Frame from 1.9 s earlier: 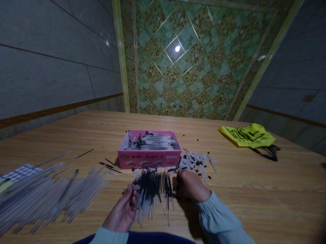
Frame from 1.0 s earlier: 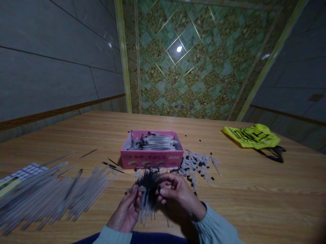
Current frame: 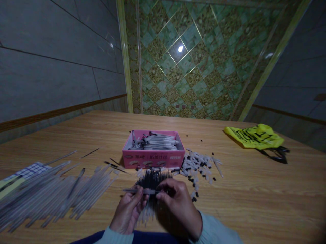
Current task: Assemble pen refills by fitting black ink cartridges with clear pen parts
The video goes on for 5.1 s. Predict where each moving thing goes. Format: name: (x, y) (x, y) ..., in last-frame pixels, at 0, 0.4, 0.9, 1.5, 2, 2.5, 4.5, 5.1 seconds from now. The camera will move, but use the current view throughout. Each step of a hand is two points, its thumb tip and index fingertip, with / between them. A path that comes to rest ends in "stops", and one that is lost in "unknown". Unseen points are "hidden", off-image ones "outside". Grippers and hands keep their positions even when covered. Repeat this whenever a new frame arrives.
clear pen with black refill: (140, 191) (139, 192) (137, 191) (139, 192) (139, 192) (139, 192) (152, 193) (152, 199)
left hand: (146, 191)/(140, 189) (147, 191)/(139, 191) (147, 191)/(139, 191) (148, 191)/(140, 191) (148, 191)/(140, 191) (148, 191)/(140, 191) (151, 193)/(153, 201) (153, 199)/(154, 202)
right hand: (158, 196)/(157, 193) (158, 193)/(158, 196) (155, 193)/(159, 197) (157, 193)/(161, 201) (157, 192)/(162, 203) (156, 195)/(160, 200) (167, 183)/(162, 183) (167, 189)/(166, 196)

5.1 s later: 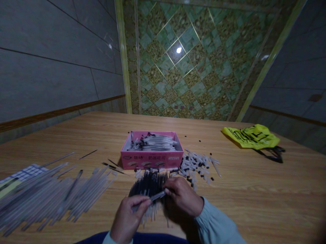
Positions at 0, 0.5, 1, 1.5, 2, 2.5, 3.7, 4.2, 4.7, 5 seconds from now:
clear pen with black refill: (151, 200) (154, 202) (151, 198) (150, 194) (145, 189) (148, 184) hidden hidden hidden hidden
clear pen with dark refill: (73, 186) (73, 186) (73, 186) (73, 186) (75, 184) (103, 188) (108, 190) (153, 204) stops
bunch of clear pen barrels: (88, 192) (88, 192) (88, 192) (88, 192) (82, 193) (90, 198) (89, 205) stops
left hand: (152, 200)/(153, 203) (154, 206)/(156, 203) (149, 198)/(151, 207) (136, 189)/(143, 185) (101, 181)/(81, 179) (115, 194)/(104, 187) (114, 189)/(114, 187) (150, 194)/(148, 189) (153, 196)/(151, 192) (148, 193)/(148, 192)
right hand: (165, 189)/(165, 196) (170, 192)/(174, 200) (166, 188)/(163, 194) (163, 186)/(170, 194) (162, 183)/(166, 192) (165, 180)/(169, 188) (153, 211)/(151, 205) (166, 202)/(160, 209) (164, 204)/(157, 213) (164, 204)/(156, 217)

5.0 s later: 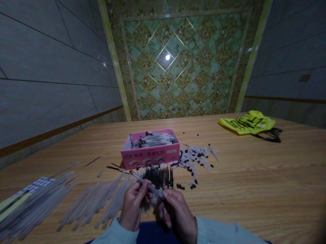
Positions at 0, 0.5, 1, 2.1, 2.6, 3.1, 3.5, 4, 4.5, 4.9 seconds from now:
clear pen with dark refill: (148, 185) (149, 183) (154, 129) hidden hidden hidden hidden hidden hidden hidden
clear pen barrel: hidden hidden hidden hidden hidden (124, 188) (131, 176) (142, 176) (140, 178) (135, 177)
black ink refill: hidden hidden hidden hidden hidden hidden hidden hidden (173, 179) (152, 204)
left hand: (148, 183)/(149, 184) (143, 180)/(147, 187) (151, 184)/(154, 191) (121, 183)/(120, 183) (126, 199)/(123, 204) (122, 193)/(120, 201) (136, 180)/(135, 175) (148, 178)/(147, 176) (145, 180)/(144, 177) (138, 180)/(139, 176)
right hand: (164, 190)/(158, 204) (162, 194)/(158, 205) (166, 133)/(166, 133) (163, 188)/(164, 182) (178, 166)/(178, 162) (176, 171)/(174, 167) (169, 183)/(170, 182) (169, 186)/(174, 188) (175, 193)/(175, 196) (160, 226)/(160, 217)

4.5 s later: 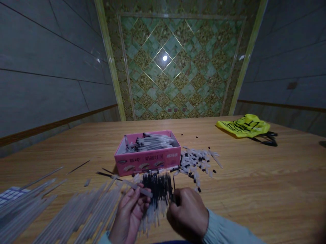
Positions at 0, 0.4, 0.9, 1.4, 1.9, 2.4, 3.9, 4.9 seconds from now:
clear pen barrel: (137, 187) (131, 186) (133, 188) (136, 194) (138, 193) (140, 195) (141, 198) (141, 199)
black ink refill: (174, 187) (152, 220) (151, 219) hidden hidden hidden hidden hidden
small black end plug: hidden hidden hidden hidden (176, 189) (164, 195) (164, 197) hidden
left hand: (143, 190)/(141, 186) (134, 189)/(135, 185) (135, 187)/(138, 187) (138, 199)/(137, 190) (140, 199)/(138, 192) (147, 197)/(144, 192) (152, 196)/(150, 198) (153, 196)/(152, 200)
right hand: (177, 205)/(177, 208) outside/(161, 238) outside/(167, 240) (176, 181)/(176, 183) (179, 192)/(178, 190) (167, 197)/(163, 192) (165, 200)/(166, 197) (166, 199)/(168, 206)

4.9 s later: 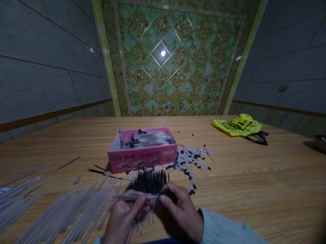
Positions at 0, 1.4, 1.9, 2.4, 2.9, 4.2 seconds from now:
clear pen barrel: (135, 197) (135, 193) (136, 192) (140, 193) (140, 193) (147, 195)
left hand: (148, 194)/(147, 198) (144, 191)/(143, 190) (138, 191)/(142, 183) (140, 192)/(146, 187) (141, 192)/(146, 187) (148, 199)/(149, 195)
right hand: (161, 197)/(163, 203) (164, 186)/(167, 200) (183, 186)/(180, 185) (178, 174)/(171, 171) (180, 173)/(174, 170) (168, 180)/(165, 177)

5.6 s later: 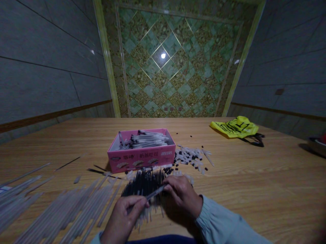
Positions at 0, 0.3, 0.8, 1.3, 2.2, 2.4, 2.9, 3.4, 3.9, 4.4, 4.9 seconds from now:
clear pen barrel: (148, 198) (149, 200) (147, 192) (148, 173) hidden hidden hidden hidden hidden hidden hidden
clear pen barrel: hidden hidden hidden hidden (124, 185) (126, 186) (130, 188) (130, 187) (120, 183) (120, 183) (123, 183)
black ink refill: hidden hidden hidden hidden hidden hidden hidden (161, 187) (145, 216) (145, 217) (148, 212)
left hand: (148, 199)/(150, 210) (147, 203)/(151, 202) (131, 187)/(139, 184) (112, 196)/(110, 200) (127, 181)/(127, 182) (129, 182)/(128, 185) (131, 182)/(132, 185) (133, 182)/(132, 183) (122, 186)/(122, 182) (122, 185)/(123, 181) (126, 186)/(125, 182)
right hand: (165, 186)/(163, 190) (163, 183)/(170, 197) (162, 179)/(168, 196) (169, 171)/(168, 186) (157, 190)/(152, 188) (154, 208)/(158, 207) (156, 205)/(158, 207) (164, 202)/(164, 207) (161, 229)/(163, 237) (161, 229)/(161, 238) (157, 219)/(163, 225)

